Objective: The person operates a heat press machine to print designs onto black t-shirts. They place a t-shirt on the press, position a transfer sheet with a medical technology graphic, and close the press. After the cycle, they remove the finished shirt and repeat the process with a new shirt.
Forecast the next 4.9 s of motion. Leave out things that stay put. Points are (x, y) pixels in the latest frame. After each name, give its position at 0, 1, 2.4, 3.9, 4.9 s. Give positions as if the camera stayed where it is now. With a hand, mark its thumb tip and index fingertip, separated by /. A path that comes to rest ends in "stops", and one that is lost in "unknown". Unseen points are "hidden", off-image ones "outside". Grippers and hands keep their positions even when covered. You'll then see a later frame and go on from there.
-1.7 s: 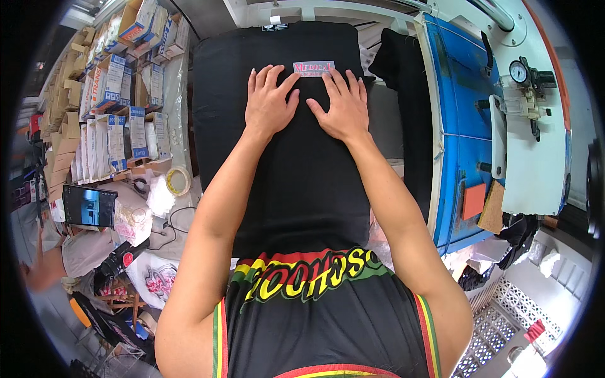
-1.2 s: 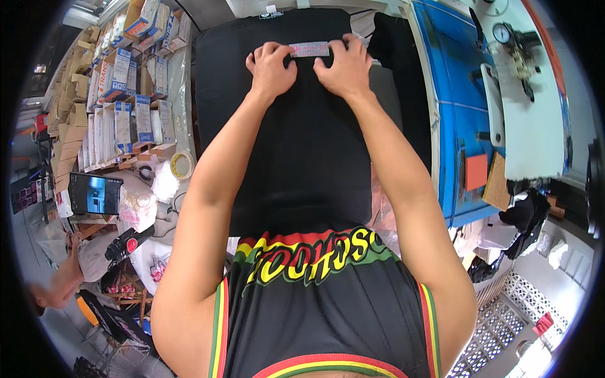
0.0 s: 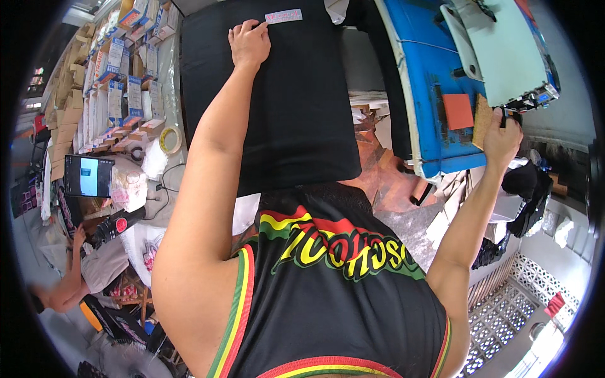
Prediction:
black t-shirt with Medical Technology print: (389, 76) (389, 76) (409, 129) (424, 88) (404, 98)
blue and white sliding heat press head: (465, 47) (303, 65) (284, 59) stops
left hand: (264, 30)/(265, 24) (164, 196)/(160, 189) (449, 273)/(453, 254) (413, 33)/(398, 29) (390, 18)/(392, 9)
right hand: (496, 110)/(501, 116) (269, 131)/(288, 70) (439, 234)/(435, 232) (536, 76)/(534, 75) (440, 30)/(443, 21)

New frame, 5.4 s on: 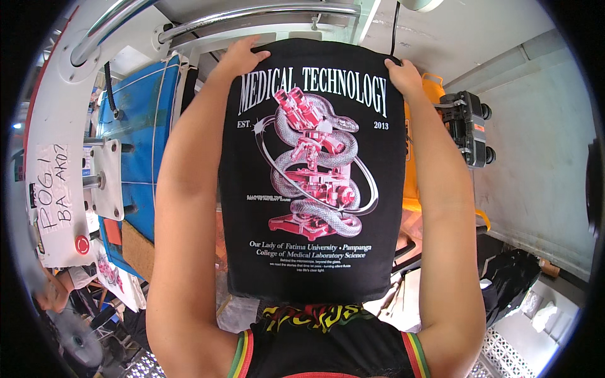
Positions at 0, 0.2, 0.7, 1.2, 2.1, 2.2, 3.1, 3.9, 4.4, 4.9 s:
black t-shirt with Medical Technology print: (312, 168) (310, 166) (314, 167) (311, 168) (309, 169) (310, 169) (311, 174) (310, 139) (314, 171) (315, 172)
left hand: (260, 52)/(256, 42) (264, 50)/(263, 46) (289, 69)/(298, 60) (302, 85)/(306, 64) (233, 57)/(225, 61) (238, 54)/(230, 55) (287, 221)/(283, 187) (223, 224)/(238, 222) (319, 253)/(316, 242) (293, 248)/(297, 238)
right hand: (385, 60)/(400, 61) (386, 62)/(398, 64) (390, 56)/(401, 55) (322, 88)/(325, 66) (395, 60)/(398, 66) (394, 58)/(400, 62) (312, 232)/(320, 200) (401, 220)/(399, 215) (425, 233)/(422, 234) (423, 231)/(423, 230)

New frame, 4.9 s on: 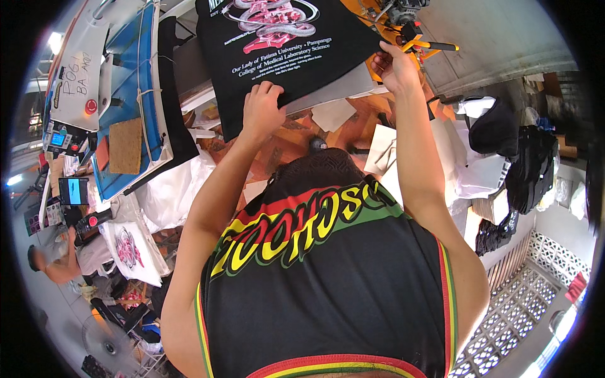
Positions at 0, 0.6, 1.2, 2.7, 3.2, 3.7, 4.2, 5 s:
blue and white sliding heat press head: (102, 85) (102, 85) (102, 85) (103, 102) (100, 97) (108, 85) (156, 71) outside
left hand: (281, 104)/(280, 90) (284, 113)/(271, 90) (286, 115)/(280, 87) (90, 153)/(81, 157) (94, 136)/(87, 148) (105, 125)/(95, 137) (155, 90)/(134, 94) (125, 182)/(126, 181)
right hand: (381, 43)/(383, 47) (297, 90)/(302, 68) (309, 87)/(312, 65) (288, 95)/(296, 64) (299, 99)/(300, 81) (294, 97)/(299, 70) (305, 80)/(310, 57) outside

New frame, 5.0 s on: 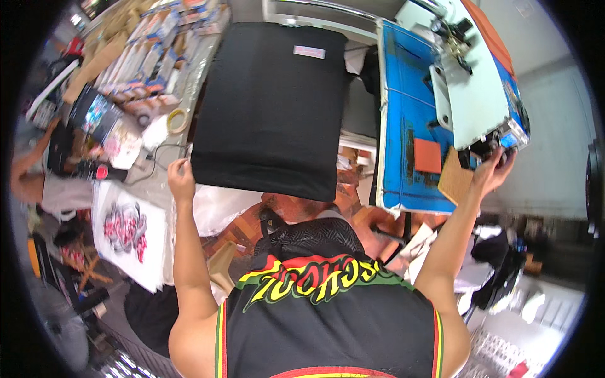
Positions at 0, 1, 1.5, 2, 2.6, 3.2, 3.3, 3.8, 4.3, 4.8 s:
small pink-lettered transfer label: (309, 52) (309, 52) (423, 67) hidden hidden hidden hidden hidden hidden hidden
black t-shirt with small chest label: (272, 112) (264, 103) (296, 116) (355, 271) (280, 229) (300, 238) (298, 238) (260, 211) (250, 190) (261, 92)
blue and white sliding heat press head: (441, 99) (447, 113) stops
left hand: (187, 161)/(186, 160) (215, 33)/(225, 38) (304, 51)/(321, 24) (318, 223)/(327, 215) (238, 215)/(242, 199) (250, 203)/(256, 211) (245, 198)/(249, 200) (184, 204)/(186, 190) (155, 168)/(159, 162) (191, 30)/(190, 29)
right hand: (498, 146)/(509, 148) (391, 124)/(394, 122) (349, 65)/(348, 64) (418, 343)/(428, 338) (331, 247)/(331, 240) (341, 259)/(342, 251) (341, 260)/(343, 252) (330, 222)/(326, 210) (353, 210)/(351, 203) (379, 46)/(384, 43)

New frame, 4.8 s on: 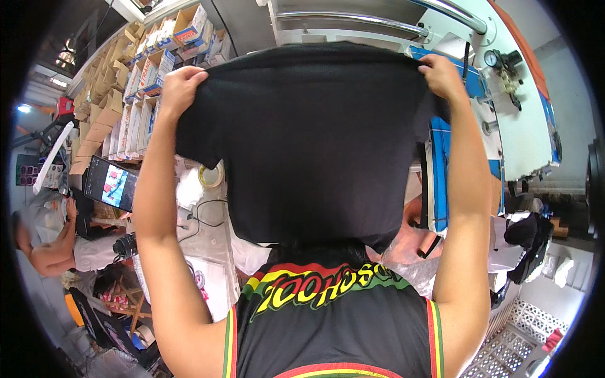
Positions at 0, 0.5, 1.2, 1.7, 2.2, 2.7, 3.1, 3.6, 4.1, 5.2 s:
black t-shirt with small chest label: (312, 142) (315, 142) (315, 144) (314, 143) (314, 142) (319, 147) (317, 149) (314, 157) (318, 168) (315, 139)
left hand: (206, 75)/(204, 74) (223, 62)/(225, 63) (262, 63)/(250, 57) (291, 59)/(288, 49) (279, 201)/(276, 173) (241, 193)/(249, 190) (234, 199)/(236, 197) (238, 209)/(243, 206) (229, 209)/(237, 203) (237, 84)/(252, 89)
right hand: (421, 71)/(424, 65) (391, 58)/(392, 57) (357, 58)/(369, 56) (337, 56)/(342, 49) (363, 179)/(375, 156) (402, 190)/(396, 192) (408, 192)/(406, 196) (405, 196)/(401, 197) (402, 197)/(397, 196) (386, 83)/(375, 86)

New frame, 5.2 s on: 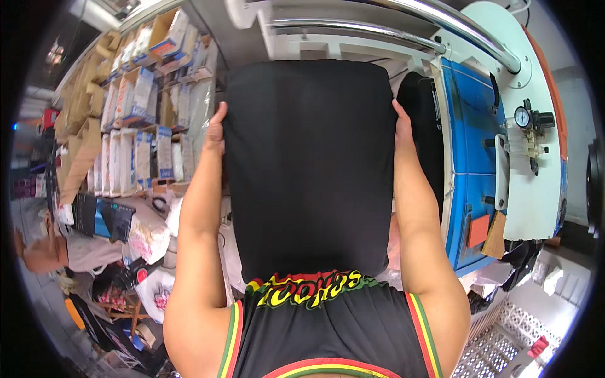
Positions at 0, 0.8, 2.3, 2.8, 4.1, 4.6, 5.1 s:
black t-shirt with small chest label: (310, 165) (315, 157) (304, 213) (299, 207) stops
large transfer sheet with microscope graphic: (159, 295) (159, 295) (159, 295) (159, 295) (162, 332) (244, 281) (322, 181)
left hand: (222, 105)/(240, 108) (219, 101)/(220, 99) (229, 242)/(234, 236) (238, 255)/(235, 250) (156, 352)/(154, 347) (312, 283)/(310, 269) (285, 230)/(279, 207)
right hand: (393, 103)/(379, 103) (404, 102)/(411, 107) (406, 231)/(401, 229) (408, 218)/(406, 216) (353, 212)/(356, 197) (298, 241)/(291, 226) (373, 177)/(376, 169)

